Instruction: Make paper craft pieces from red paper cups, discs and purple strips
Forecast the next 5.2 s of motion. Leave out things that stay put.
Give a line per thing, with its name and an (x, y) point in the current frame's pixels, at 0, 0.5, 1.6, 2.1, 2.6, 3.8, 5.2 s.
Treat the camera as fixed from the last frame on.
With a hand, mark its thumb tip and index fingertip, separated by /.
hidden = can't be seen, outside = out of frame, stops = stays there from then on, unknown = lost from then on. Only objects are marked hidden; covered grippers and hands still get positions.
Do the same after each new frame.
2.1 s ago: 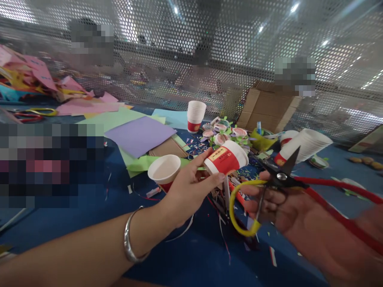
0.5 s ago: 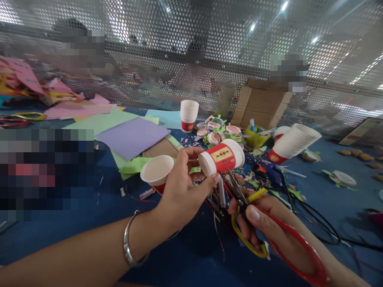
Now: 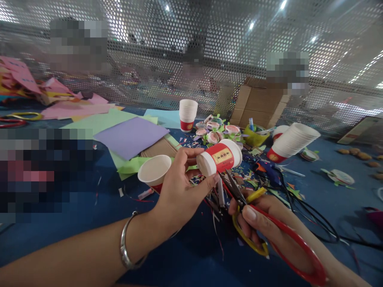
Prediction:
red and yellow handled scissors: (243, 206) (243, 207) (242, 204) (237, 197) (236, 194) (247, 205) (252, 211)
red and white paper cup: (220, 158) (222, 160) (223, 163) (219, 159) (225, 163) (237, 172) (239, 170)
left hand: (219, 174)/(204, 154) (216, 179)/(205, 157) (217, 177)/(206, 160) (214, 171)/(198, 158) (212, 177)/(211, 180) (218, 188)/(223, 188) (230, 190)/(226, 167)
right hand: (239, 204)/(233, 219) (234, 207)/(230, 218) (227, 202)/(243, 233) (219, 195)/(226, 215) (220, 191)/(238, 223) (227, 192)/(240, 226) (226, 201)/(247, 236)

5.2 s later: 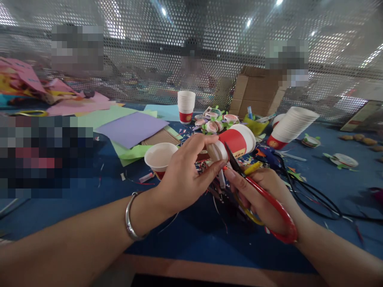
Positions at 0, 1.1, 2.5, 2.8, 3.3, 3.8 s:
red and white paper cup: (233, 143) (236, 146) (236, 150) (240, 149) (239, 142) (236, 140)
left hand: (225, 163)/(221, 143) (229, 160)/(218, 151) (227, 162)/(218, 151) (229, 164)/(219, 148) (227, 166)/(225, 146) (222, 165)/(229, 148)
right hand: (220, 171)/(243, 205) (220, 176)/(247, 209) (220, 175)/(244, 207) (222, 177)/(246, 211) (225, 177)/(250, 213) (223, 179)/(249, 214)

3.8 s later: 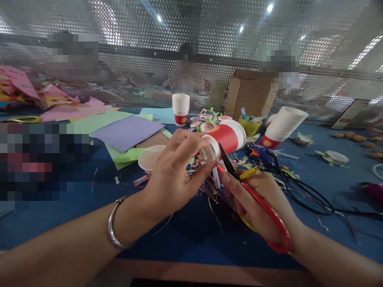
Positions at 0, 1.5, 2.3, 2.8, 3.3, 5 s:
red and white paper cup: (225, 140) (229, 145) stops
left hand: (213, 164)/(219, 148) (215, 170)/(213, 151) (214, 171)/(218, 156) (220, 154)/(205, 147) (220, 169)/(211, 153) (219, 165)/(211, 147)
right hand: (214, 178)/(241, 212) (215, 178)/(232, 207) (215, 183)/(238, 217) (212, 179)/(237, 211) (212, 180)/(237, 213) unknown

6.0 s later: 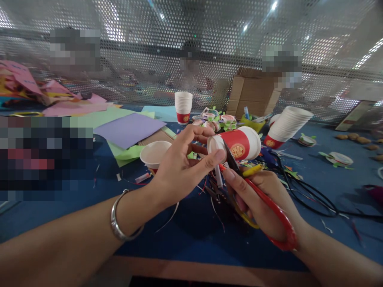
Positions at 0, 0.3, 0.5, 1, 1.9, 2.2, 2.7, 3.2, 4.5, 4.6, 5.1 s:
red and yellow handled scissors: (244, 179) (242, 175) (242, 176) (243, 176) (243, 180) (244, 181) (241, 178) (242, 179) (236, 182) (236, 183) (239, 178)
red and white paper cup: (236, 145) (232, 137) (231, 137) (236, 141) (238, 142) (241, 146) (236, 145) (231, 145) (230, 149) (229, 148) (234, 154)
left hand: (225, 156)/(215, 139) (224, 154)/(213, 138) (222, 154)/(214, 137) (225, 163)/(219, 144) (222, 162)/(220, 150) (221, 167)/(224, 153) (222, 165)/(221, 152) (218, 166)/(220, 151) (216, 160)/(212, 147) (216, 161)/(214, 146) (220, 166)/(219, 151)
right hand: (220, 171)/(243, 209) (219, 170)/(243, 204) (222, 169)/(239, 199) (223, 172)/(240, 203) (217, 180)/(237, 206) (218, 180)/(239, 211) (216, 179)/(236, 205) (216, 177)/(237, 206) (219, 203)/(226, 199) (227, 207)/(229, 198) (218, 192)/(227, 193)

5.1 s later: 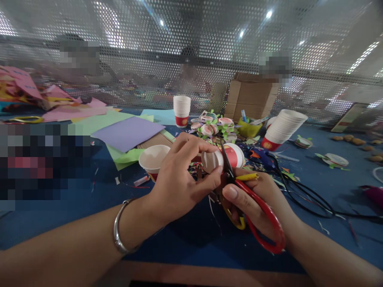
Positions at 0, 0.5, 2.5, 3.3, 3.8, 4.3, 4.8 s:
red and yellow handled scissors: (235, 180) (235, 179) (239, 166) (277, 132) (303, 110) (259, 151) (247, 169)
red and white paper cup: (230, 157) (230, 158) (212, 180) hidden hidden hidden hidden
white paper cup base disc: hidden (210, 160) (188, 144) (203, 155) (212, 162) (213, 158) (218, 161)
left hand: (217, 168)/(216, 154) (219, 166)/(217, 152) (201, 157)/(190, 133) (212, 166)/(206, 143) (215, 167)/(208, 148) (227, 177)/(208, 149) (230, 183)/(211, 154)
right hand: (215, 194)/(224, 196) (213, 186)/(231, 200) (220, 167)/(239, 190) unknown

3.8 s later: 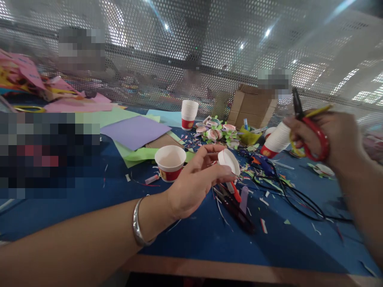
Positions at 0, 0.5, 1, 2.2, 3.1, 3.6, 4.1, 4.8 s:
red and yellow handled scissors: (304, 124) (269, 156) (256, 172) (258, 172) (259, 173) stops
white paper cup base disc: (229, 163) (230, 160) (235, 163) (238, 163) (240, 166) (240, 166) (242, 172) (242, 172)
left hand: (234, 167)/(224, 151) (244, 177)/(224, 152) (246, 182)/(228, 156) (247, 179)/(228, 156) (245, 178)/(233, 160) (245, 178)/(235, 160) (247, 182)/(234, 163) (243, 179)/(239, 164)
right hand: (281, 120)/(290, 135) (265, 161)/(255, 156) (243, 176)/(244, 170) (248, 172)/(250, 175) (250, 173)/(252, 176) (251, 173)/(251, 174) (257, 173)/(254, 179) (253, 175)/(252, 176)

